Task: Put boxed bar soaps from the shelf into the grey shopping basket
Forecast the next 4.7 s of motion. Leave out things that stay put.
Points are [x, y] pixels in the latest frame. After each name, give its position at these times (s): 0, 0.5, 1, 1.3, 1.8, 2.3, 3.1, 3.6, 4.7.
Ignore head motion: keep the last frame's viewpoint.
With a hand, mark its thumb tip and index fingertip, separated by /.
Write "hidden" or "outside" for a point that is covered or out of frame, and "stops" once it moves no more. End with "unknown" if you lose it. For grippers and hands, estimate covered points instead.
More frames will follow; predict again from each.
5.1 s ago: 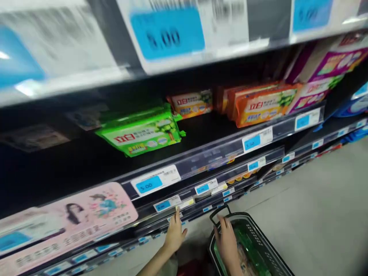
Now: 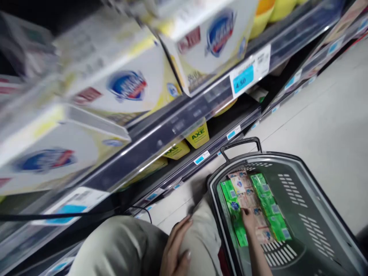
white and yellow Safeguard soap box: [52, 150] [52, 150] [52, 150] [128, 102] [169, 175] outside outside outside [253, 187]
left hand: [188, 250]/[190, 223] [193, 251]/[198, 224] [91, 221]/[113, 212] outside unknown
right hand: [242, 209]/[241, 210] [230, 231]/[230, 222] outside/[104, 114] [49, 165]/[119, 109] unknown

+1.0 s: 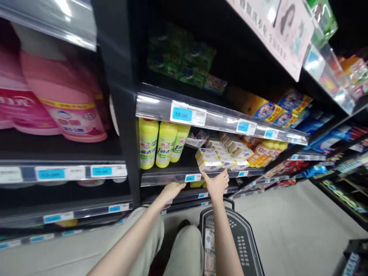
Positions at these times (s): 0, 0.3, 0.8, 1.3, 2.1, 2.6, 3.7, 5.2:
white and yellow Safeguard soap box: [208, 157] [209, 158] [225, 184] [222, 236] [215, 243] [217, 243] [218, 243] hidden
left hand: [185, 187]/[182, 190] [161, 198]/[157, 205] [210, 191]/[210, 185] [220, 235]/[218, 230] [212, 224]/[215, 240] [222, 230]/[214, 234] [188, 228]/[184, 223] [189, 228]/[185, 224]
right hand: [202, 171]/[226, 168] [198, 165]/[223, 166] [214, 191]/[235, 184] [234, 239]/[231, 235] [227, 242]/[218, 250] [227, 244]/[222, 245] [222, 248]/[222, 249] unknown

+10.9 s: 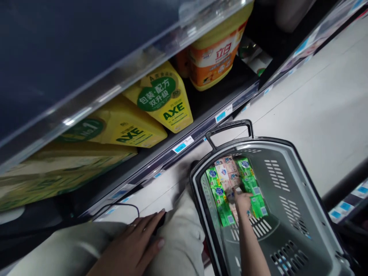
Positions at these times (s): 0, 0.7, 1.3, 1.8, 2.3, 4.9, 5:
white and yellow Safeguard soap box: [233, 193] [239, 166] [236, 164] [234, 170] [232, 170] [232, 163] [232, 163]
right hand: [237, 190]/[250, 194] [235, 163]/[245, 170] [233, 162]/[242, 167] [234, 167]/[237, 173] [226, 174]/[234, 176] [221, 172]/[224, 173] [221, 174]/[225, 173]

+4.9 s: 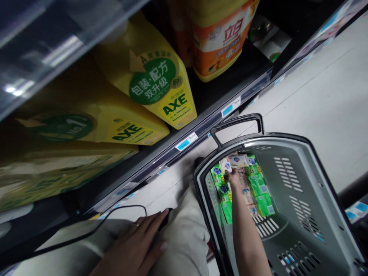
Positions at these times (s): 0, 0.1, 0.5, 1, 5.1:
white and yellow Safeguard soap box: [227, 166] [227, 166] [227, 166] [227, 166] [243, 182]
right hand: [226, 170]/[230, 170] [226, 171]/[230, 171] [234, 164]/[241, 162] [243, 161]/[247, 155] [236, 185]/[248, 188]

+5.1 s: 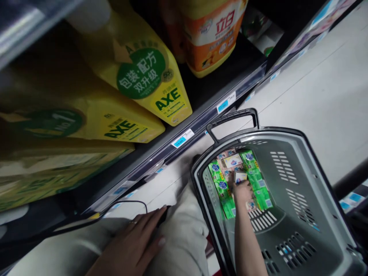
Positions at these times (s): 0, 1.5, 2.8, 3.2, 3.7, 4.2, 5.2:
green soap pack: [264, 199] [264, 199] [264, 199] [266, 190] [257, 194] [262, 194] [269, 193]

